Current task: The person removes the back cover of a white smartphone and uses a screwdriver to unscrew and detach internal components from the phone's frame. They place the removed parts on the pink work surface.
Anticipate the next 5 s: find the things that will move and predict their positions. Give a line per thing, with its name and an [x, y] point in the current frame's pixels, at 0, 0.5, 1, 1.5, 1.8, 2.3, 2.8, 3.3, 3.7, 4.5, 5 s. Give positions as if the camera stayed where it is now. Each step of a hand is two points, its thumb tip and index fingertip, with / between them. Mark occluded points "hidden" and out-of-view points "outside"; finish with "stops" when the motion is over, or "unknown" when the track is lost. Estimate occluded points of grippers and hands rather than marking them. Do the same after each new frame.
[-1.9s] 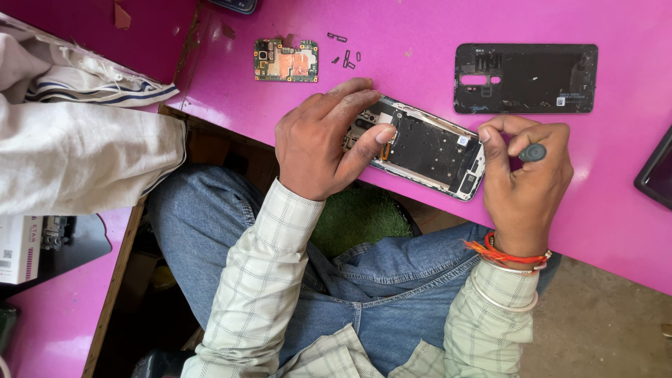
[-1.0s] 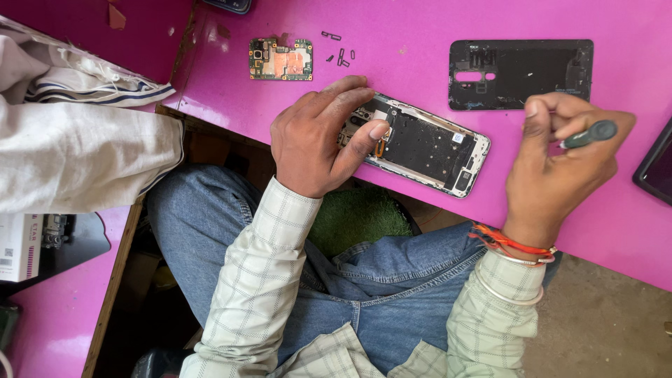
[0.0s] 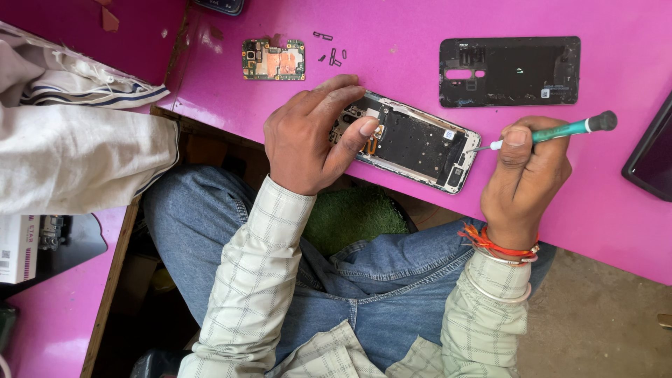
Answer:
green precision screwdriver with black cap: [546, 134] [544, 141] [542, 142] [537, 136] [543, 137] [546, 138] [528, 151] [517, 153] [504, 152] [501, 147] [502, 146]
right hand: [518, 132]/[513, 135] [515, 135]/[509, 141] [511, 136]/[508, 141] [515, 144]/[581, 124] [513, 146]/[603, 136] [516, 143]/[612, 142] [493, 152]/[589, 149] [503, 154]/[591, 151] [487, 157]/[569, 145] [473, 156]/[554, 145] [464, 158]/[558, 141]

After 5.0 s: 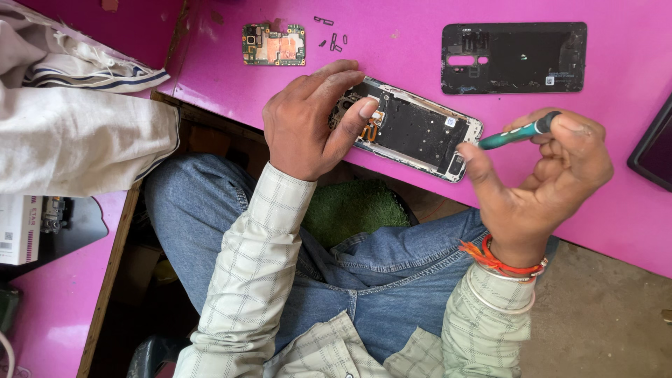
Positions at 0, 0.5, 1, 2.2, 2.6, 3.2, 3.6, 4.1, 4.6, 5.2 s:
green precision screwdriver with black cap: [508, 136] [538, 130] [510, 152] [508, 180] [511, 180] [505, 179] [512, 170] [513, 154] [395, 135] [384, 126]
left hand: [374, 100]/[357, 76] [374, 100]/[356, 73] [372, 99]/[355, 74] [383, 105]/[353, 76] [380, 101]/[354, 78] [387, 118]/[354, 82] [376, 103]/[353, 79] [367, 100]/[351, 68] [364, 112]/[343, 67] [348, 100]/[341, 53]
right hand: [468, 149]/[566, 130] [500, 146]/[600, 124] [488, 166]/[565, 131] [489, 182]/[567, 180] [489, 184]/[569, 185] [485, 180]/[567, 178] [484, 178]/[581, 171] [478, 161]/[589, 165] [382, 145]/[438, 123] [378, 137]/[421, 105]

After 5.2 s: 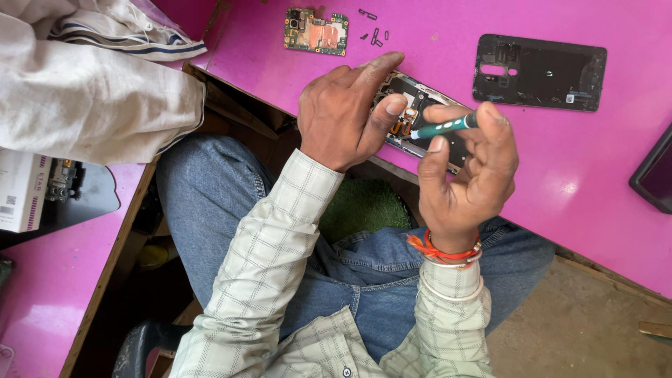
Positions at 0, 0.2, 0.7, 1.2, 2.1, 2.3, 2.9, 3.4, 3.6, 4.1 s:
green precision screwdriver with black cap: [441, 128] [450, 132] [447, 138] [438, 130] [443, 127] [447, 119] [469, 105] [455, 107] [445, 105] [436, 85]
left hand: [405, 100]/[397, 53] [404, 103]/[398, 51] [402, 179]/[388, 157] [411, 157]/[409, 118] [417, 151]/[368, 85] [419, 153]/[368, 83] [412, 148]/[372, 85] [415, 152]/[375, 90] stops
right hand: [428, 139]/[487, 112] [417, 134]/[500, 116] [423, 148]/[501, 125] [431, 138]/[490, 115] [430, 135]/[493, 105] [428, 134]/[500, 102] [448, 114]/[532, 96] [432, 113]/[502, 98] [420, 112]/[484, 81] [423, 105]/[467, 59]

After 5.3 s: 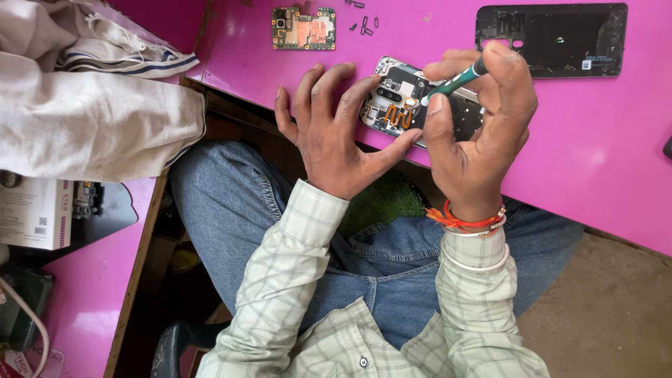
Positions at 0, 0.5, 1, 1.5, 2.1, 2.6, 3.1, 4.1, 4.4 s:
green precision screwdriver with black cap: [457, 82] [466, 86] [467, 86] [504, 71] [473, 56] [473, 60] [477, 56] [479, 60] [454, 65]
right hand: [425, 96]/[496, 56] [447, 106]/[524, 62] [443, 95]/[526, 61] [475, 104]/[586, 72] [455, 69]/[533, 37] [456, 72]/[525, 42] [454, 78]/[537, 39] [451, 75]/[550, 55] [433, 81]/[515, 49]

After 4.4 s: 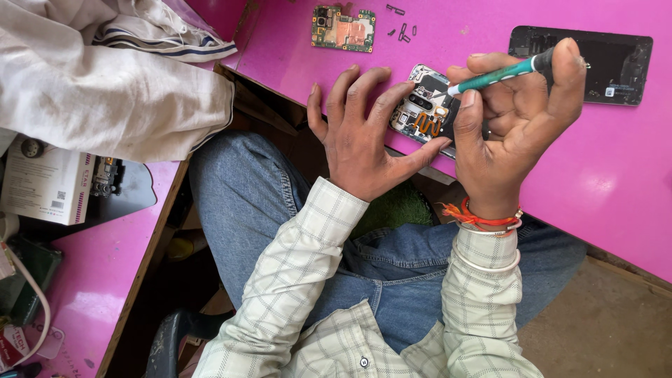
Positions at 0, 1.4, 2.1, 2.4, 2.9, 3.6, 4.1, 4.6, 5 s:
green precision screwdriver with black cap: [496, 77] [478, 69] [484, 65] [485, 65] [486, 66] [488, 69] [496, 66] [478, 68] [482, 67]
left hand: [444, 146]/[408, 86] [442, 145]/[408, 85] [442, 147]/[406, 85] [442, 146]/[406, 84] [442, 145]/[403, 82] [444, 145]/[393, 71] [445, 146]/[400, 77] stops
right hand: [470, 91]/[562, 66] [447, 82]/[519, 44] [453, 79]/[530, 46] [449, 87]/[534, 46] [458, 84]/[542, 52] [462, 86]/[555, 48] [466, 82]/[562, 62] [452, 81]/[538, 58] [456, 77]/[543, 57]

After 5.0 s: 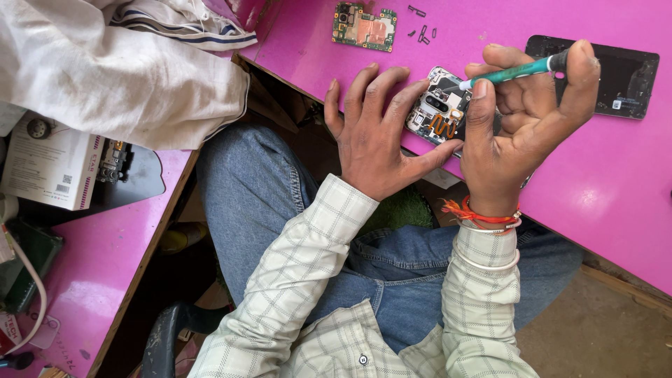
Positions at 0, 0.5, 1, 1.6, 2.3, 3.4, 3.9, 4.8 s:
green precision screwdriver with black cap: [509, 73] [502, 74] [490, 74] [495, 65] [496, 66] [509, 65] [503, 66] [499, 57]
left hand: [457, 149]/[422, 82] [457, 148]/[422, 81] [434, 154]/[417, 82] [420, 165]/[420, 82] [421, 165]/[414, 96] [419, 161]/[417, 94] [416, 162]/[415, 95] [412, 164]/[412, 98]
right hand: [480, 82]/[574, 67] [475, 85]/[563, 66] [458, 88]/[541, 58] [477, 75]/[552, 39] [468, 72]/[555, 47] [482, 78]/[571, 51] [470, 79]/[578, 45] [475, 62]/[561, 37]

